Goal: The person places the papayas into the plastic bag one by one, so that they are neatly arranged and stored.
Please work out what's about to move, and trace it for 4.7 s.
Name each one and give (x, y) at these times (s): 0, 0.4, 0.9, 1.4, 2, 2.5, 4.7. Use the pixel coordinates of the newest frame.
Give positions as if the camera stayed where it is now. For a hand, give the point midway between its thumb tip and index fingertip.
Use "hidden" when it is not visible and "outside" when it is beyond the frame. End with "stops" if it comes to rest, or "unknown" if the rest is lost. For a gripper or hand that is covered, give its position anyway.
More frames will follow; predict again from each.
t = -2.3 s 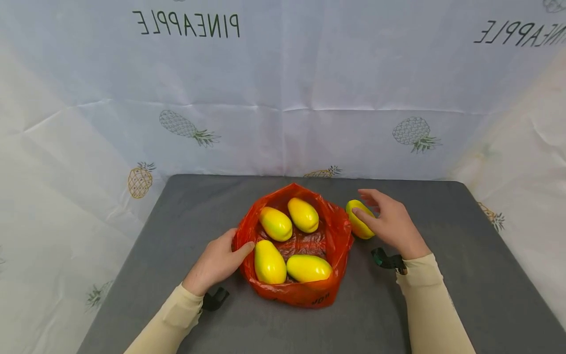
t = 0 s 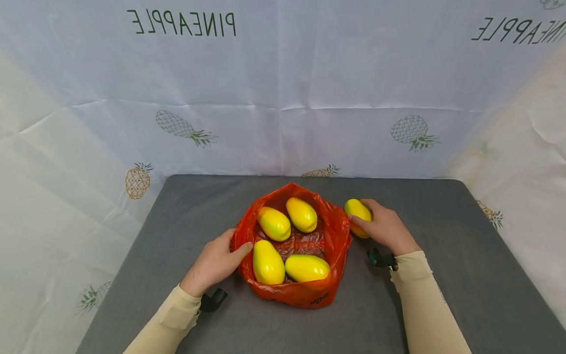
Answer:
yellow papaya: (359, 218) (359, 218) (359, 218) (359, 218) (366, 211) (365, 207) hidden

